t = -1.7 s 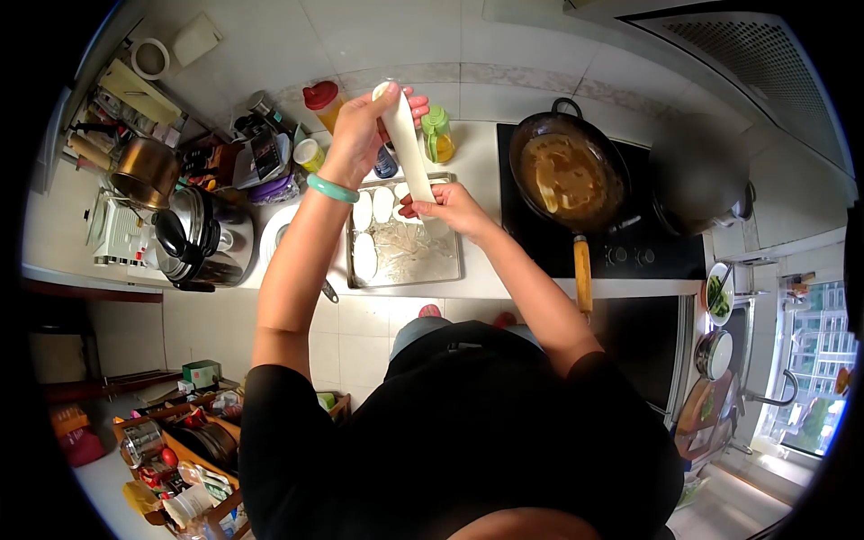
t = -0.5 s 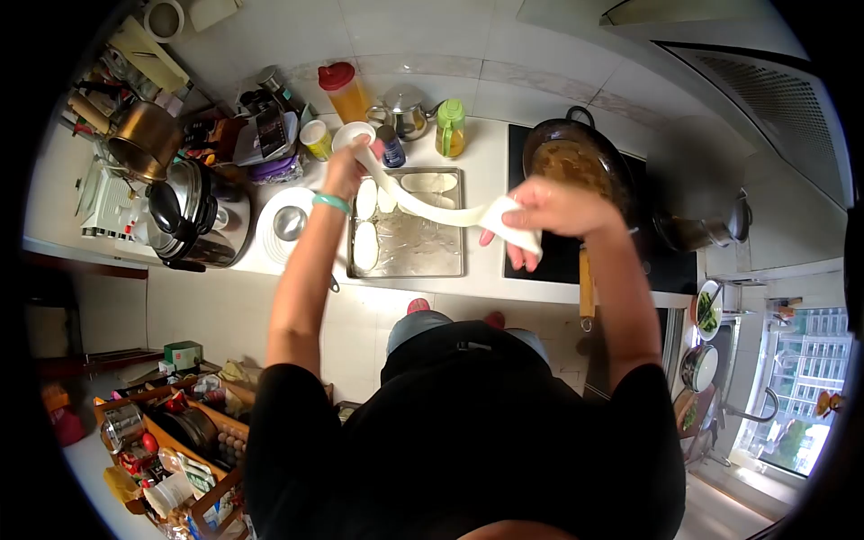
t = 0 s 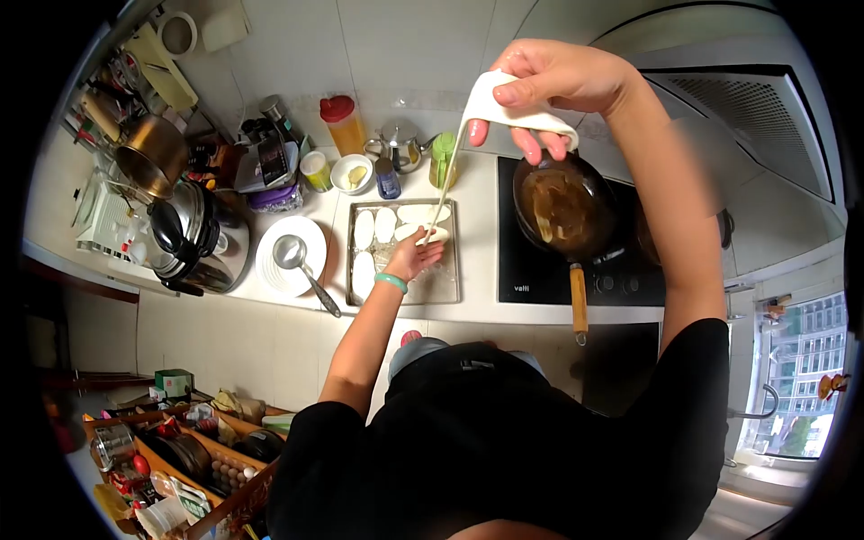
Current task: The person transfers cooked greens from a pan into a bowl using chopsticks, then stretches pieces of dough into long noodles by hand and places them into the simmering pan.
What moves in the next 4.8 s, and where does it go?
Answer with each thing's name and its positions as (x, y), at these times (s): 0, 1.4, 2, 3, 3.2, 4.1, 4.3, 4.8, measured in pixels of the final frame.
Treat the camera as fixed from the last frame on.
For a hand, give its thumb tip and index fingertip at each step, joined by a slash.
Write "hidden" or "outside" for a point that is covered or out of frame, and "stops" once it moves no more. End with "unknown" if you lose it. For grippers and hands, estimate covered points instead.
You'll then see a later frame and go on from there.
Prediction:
white dough strip: (458, 142) (530, 180) (514, 167) (524, 86) (518, 91) (554, 89) (549, 80) (531, 58)
left hand: (421, 226)/(438, 231) (485, 197)/(486, 199) (490, 181)/(490, 187) (502, 32)/(518, 50) (472, 44)/(480, 61) (520, 246)/(525, 212) (506, 262)/(512, 231) (386, 122)/(423, 114)
right hand: (490, 100)/(481, 139) (657, 191)/(649, 189) (666, 183)/(653, 180) (593, 161)/(538, 167) (600, 165)/(552, 162) (648, 10)/outside outside outside

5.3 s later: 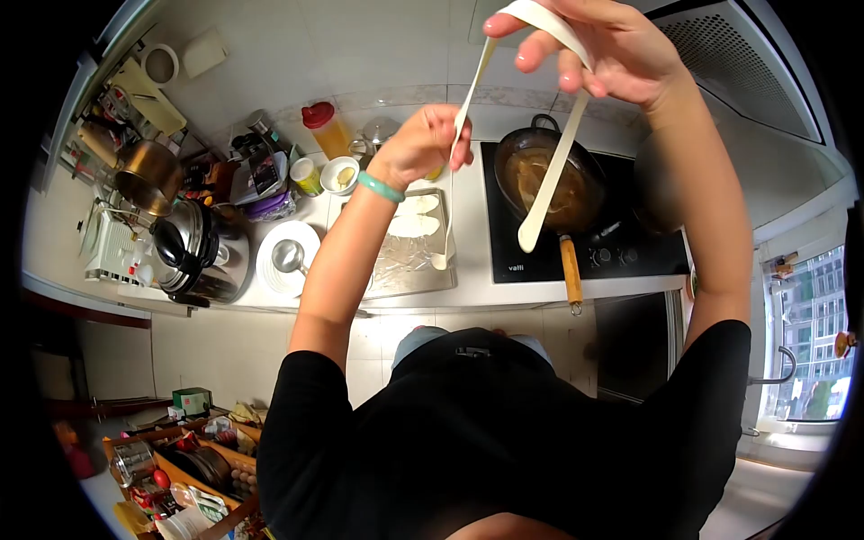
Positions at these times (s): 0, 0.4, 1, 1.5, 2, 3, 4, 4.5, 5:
white dough strip: (506, 13) (551, 106) (606, 150) (603, 172) (605, 141) (593, 167) (551, 147) (521, 128) (499, 108)
left hand: (441, 125)/(463, 140) (430, 211)/(440, 212) (410, 277)/(423, 273) (435, 198)/(454, 195) (548, 84)/(552, 85) (585, 153)/(578, 109) (573, 58)/(586, 68) (529, 27)/(530, 31) outside/(489, 2)
right hand: outside/(497, 30) (650, 37)/(653, 80) (774, 67)/(750, 75) (766, 98)/(711, 79) (711, 104)/(666, 97) (688, 83)/(615, 63) (617, 107)/(565, 128) (557, 197)/(540, 182) (545, 186)/(530, 174)

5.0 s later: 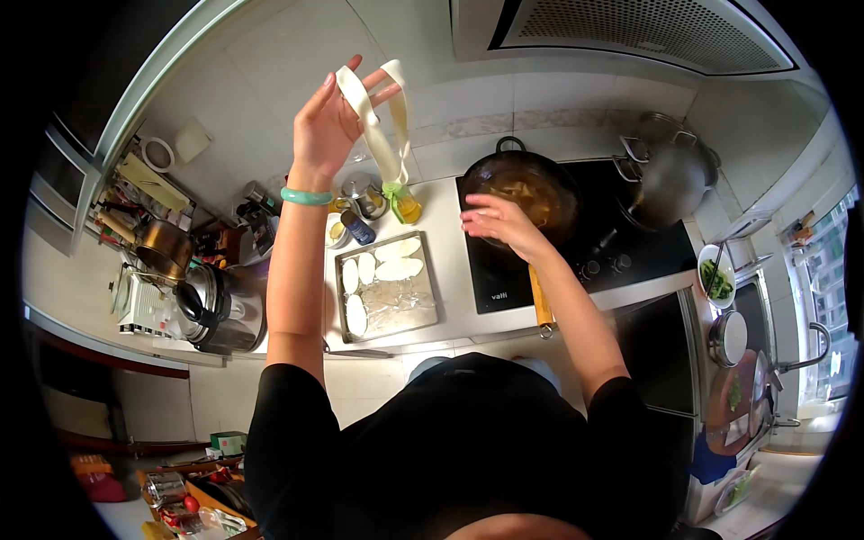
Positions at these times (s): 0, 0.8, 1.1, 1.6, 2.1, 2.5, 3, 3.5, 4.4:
white dough strip: (389, 159) (368, 167) (368, 144) (392, 205) (482, 226) (515, 198) (504, 179) (443, 183) (533, 208)
left hand: (330, 75)/(361, 64) (277, 100)/(334, 85) (271, 116)/(309, 95) (360, 152)/(371, 135) (459, 143)/(462, 128) (483, 39)/(508, 22) outside/(474, 4) outside (495, 159)/(488, 175)
right hand: (475, 215)/(467, 205) (409, 198)/(404, 193) (450, 170)/(448, 165) (529, 56)/(530, 50) outside outside (615, 79)/(618, 74) (568, 164)/(571, 162) (574, 130)/(578, 129)

